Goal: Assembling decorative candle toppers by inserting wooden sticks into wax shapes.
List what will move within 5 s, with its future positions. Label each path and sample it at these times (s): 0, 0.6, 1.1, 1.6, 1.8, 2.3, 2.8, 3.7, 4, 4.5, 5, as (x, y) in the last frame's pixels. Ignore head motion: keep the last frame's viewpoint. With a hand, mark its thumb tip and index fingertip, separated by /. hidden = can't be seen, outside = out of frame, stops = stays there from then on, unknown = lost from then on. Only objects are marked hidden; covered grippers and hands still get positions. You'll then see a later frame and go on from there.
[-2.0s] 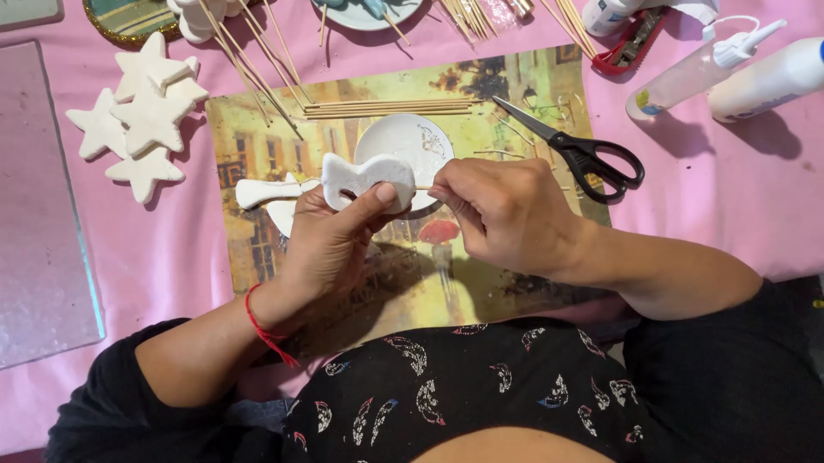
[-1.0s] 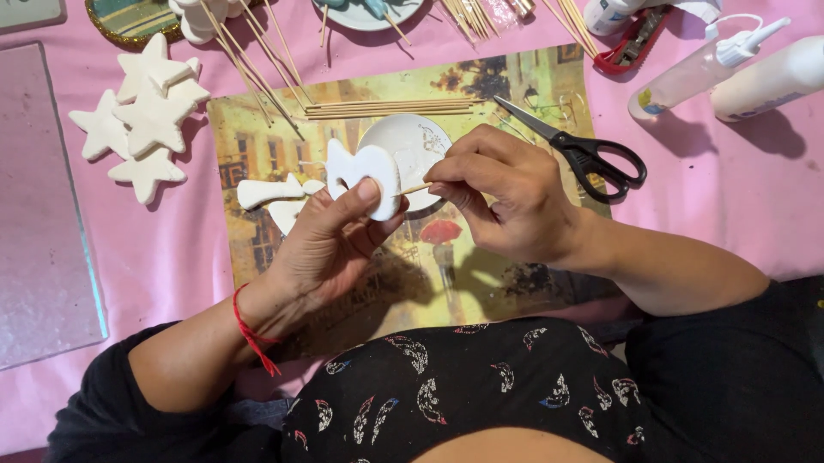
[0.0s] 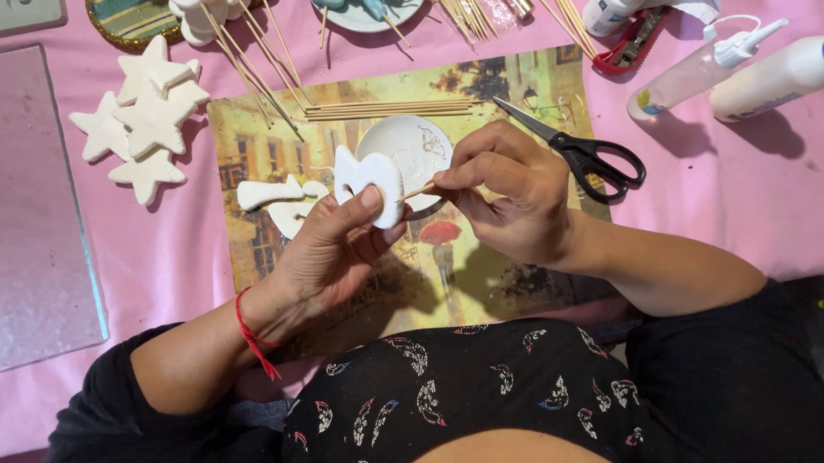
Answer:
white wax number 5: (369, 183) (363, 181) (360, 181) (356, 184) (361, 189) (365, 188) (363, 164) (359, 164) (343, 141) (344, 140) (337, 142)
long wooden skewer: (427, 188) (428, 202) (432, 189) (436, 193) (431, 196) (424, 195) (414, 186) (406, 192) (404, 189) (400, 194) (399, 194)
left hand: (372, 193)/(384, 185) (367, 194)/(386, 184) (366, 196)/(383, 178) (369, 203)/(376, 185) (379, 208)/(379, 190) (384, 209)/(375, 198) (384, 213)/(371, 182) (380, 201)/(372, 176) (362, 181)/(355, 158) (385, 180)/(363, 158) (385, 180)/(350, 154)
right hand: (434, 170)/(439, 178) (435, 198)/(439, 195) (444, 183)/(446, 180) (455, 185)/(450, 185) (449, 193)/(442, 185) (436, 200)/(435, 196) (424, 197)/(420, 198) (417, 203)/(413, 204) (416, 208)/(413, 204) (406, 207)/(403, 206) (402, 205)/(403, 208)

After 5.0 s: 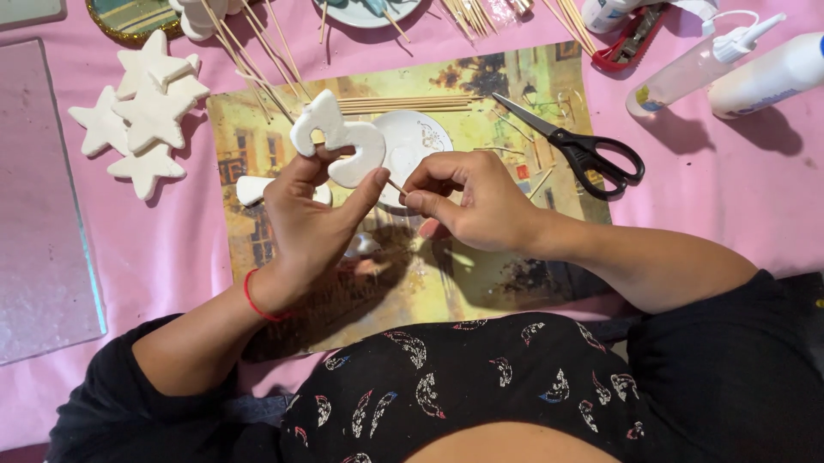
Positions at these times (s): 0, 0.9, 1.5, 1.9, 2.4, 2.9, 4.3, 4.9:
long wooden skewer: (399, 190) (406, 170) (323, 39) (284, 28) hidden hidden hidden hidden
white wax number 1: (255, 189) (255, 189) (255, 189) (255, 189) (255, 189) (255, 189) (379, 163) (430, 199)
short wooden stick: (541, 184) (541, 184) (541, 184) (541, 184) (541, 184) (541, 184) (526, 200) (501, 75)
left hand: (386, 177)/(351, 151) (391, 183)/(386, 158) (407, 231)/(382, 271) (428, 249)/(441, 250) (400, 260)/(422, 246) (342, 337)/(397, 303) (389, 177)/(382, 156) (433, 206)/(450, 180)
right hand: (402, 202)/(403, 205) (413, 173)/(412, 179) (327, 42)/(325, 39) (276, 6)/(279, 18) (406, 26)/(412, 45) (575, 178)/(564, 174) (534, 201)/(539, 185) (483, 84)/(478, 73)

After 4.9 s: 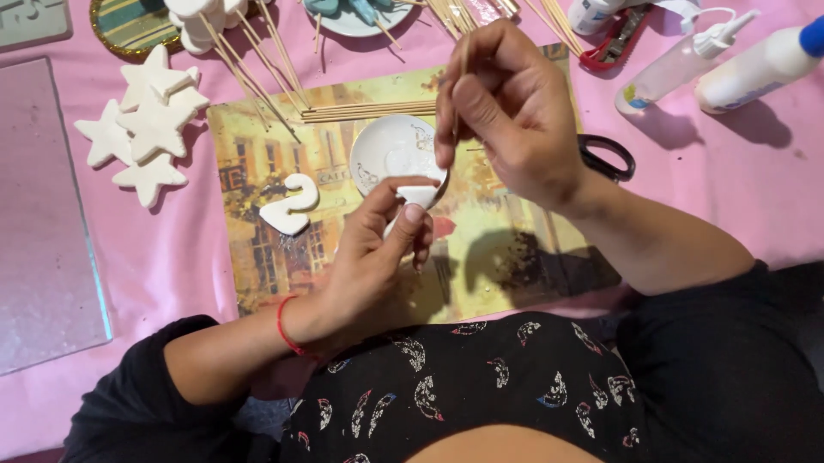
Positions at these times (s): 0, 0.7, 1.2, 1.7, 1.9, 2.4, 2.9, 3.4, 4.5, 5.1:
white wax number 1: (412, 202) (406, 216) (400, 219) (404, 226) stops
short wooden stick: (461, 84) (421, 150) (408, 165) (426, 183) (426, 186) (420, 188) (417, 186) (422, 188) stops
left hand: (419, 209)/(436, 184) (424, 229)/(421, 211) (421, 232)/(416, 219) (425, 239)/(430, 215) (429, 238)/(431, 217) (442, 235)/(439, 216) (442, 236)/(439, 216) (442, 234)/(439, 215) (433, 227)/(433, 213) (436, 234)/(435, 217)
right hand: (457, 92)/(454, 81) (425, 171)/(437, 133) (446, 177)/(420, 125) (444, 195)/(437, 194) (440, 197)/(444, 198) (435, 191)/(443, 207) (435, 190)/(442, 207) (436, 189)/(441, 207) (437, 178)/(439, 197) (438, 187)/(444, 203)

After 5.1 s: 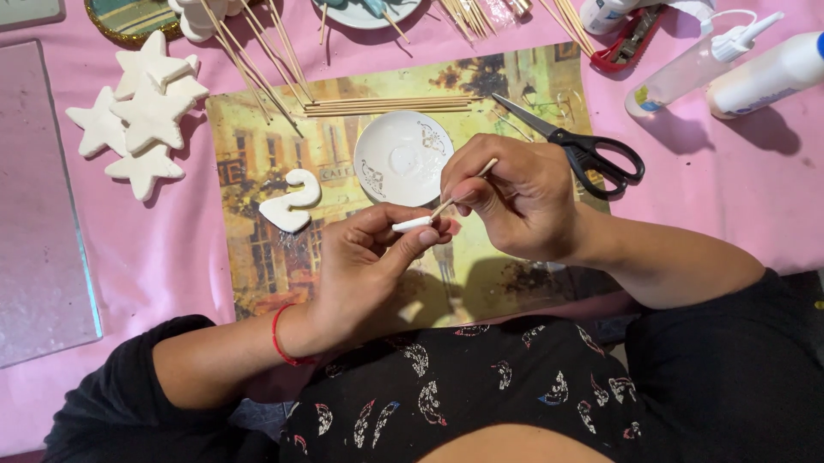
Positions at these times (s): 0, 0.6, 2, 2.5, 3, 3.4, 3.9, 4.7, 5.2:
white wax number 1: (412, 224) (409, 219) (407, 222) (406, 212) (406, 201) (407, 202) (408, 218) (417, 206) (414, 202)
short wooden stick: (463, 188) (449, 175) (449, 188) (445, 193) (441, 191) (439, 195) (442, 209) (443, 197) (441, 191)
left hand: (443, 231)/(441, 214) (438, 222)/(438, 208) (438, 225)/(437, 213) (425, 222)/(430, 211) (415, 212)/(414, 221) (415, 215)/(419, 217) (426, 227)/(432, 229) (422, 221)/(420, 229) (416, 217)/(409, 227)
right hand: (451, 183)/(455, 201) (428, 174)/(433, 183) (425, 201)/(434, 193) (465, 191)/(461, 184) (462, 163)/(450, 172) (457, 167)/(447, 179) (462, 184)/(482, 200) (452, 177)/(463, 189) (455, 167)/(460, 181)

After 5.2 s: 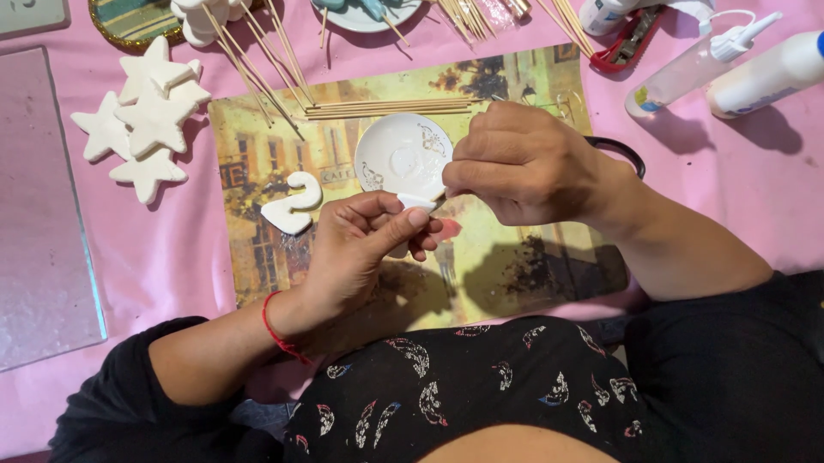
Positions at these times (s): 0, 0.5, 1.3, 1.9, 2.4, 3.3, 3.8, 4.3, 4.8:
white wax number 1: (413, 205) (416, 208) (417, 207) (418, 211) (425, 212) (397, 213) (406, 224) (407, 229) (405, 221)
short wooden stick: (440, 193) (443, 203) (444, 202) (447, 205) (459, 199) (492, 154) (471, 211) (433, 231) (444, 217)
left hand: (416, 219)/(408, 230) (420, 223)/(416, 230) (418, 221)/(414, 228) (420, 226)/(421, 231) (425, 227)/(429, 226) (415, 224)/(417, 211) (417, 239)/(419, 220) (421, 245)/(420, 230) (423, 236)/(417, 216)
right hand: (453, 169)/(458, 183) (439, 189)/(474, 189) (439, 192)/(475, 191) (453, 182)/(477, 193) (463, 190)/(488, 184) (526, 142)/(511, 146) (490, 215)/(485, 212) (455, 228)/(475, 224) (483, 206)/(471, 207)

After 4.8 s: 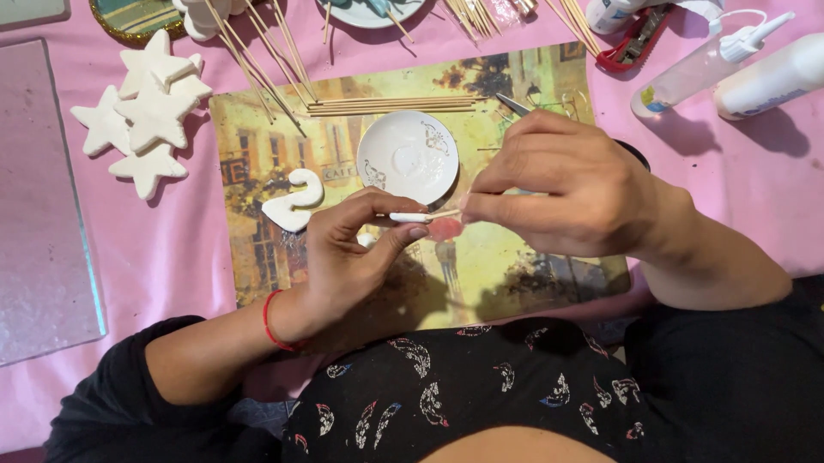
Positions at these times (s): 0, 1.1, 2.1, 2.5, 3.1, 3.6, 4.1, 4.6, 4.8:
short wooden stick: (447, 213) (440, 205) (449, 208) (449, 203) (446, 201) (514, 158) (446, 227) (440, 220) (434, 217)
right hand: (487, 203)/(475, 204) (467, 181)/(454, 189) (451, 192)/(474, 192) (457, 184)/(460, 193) (447, 177)/(488, 187) (535, 131)/(566, 142) (476, 220)/(469, 219) (438, 215)/(453, 204) (426, 214)/(451, 207)

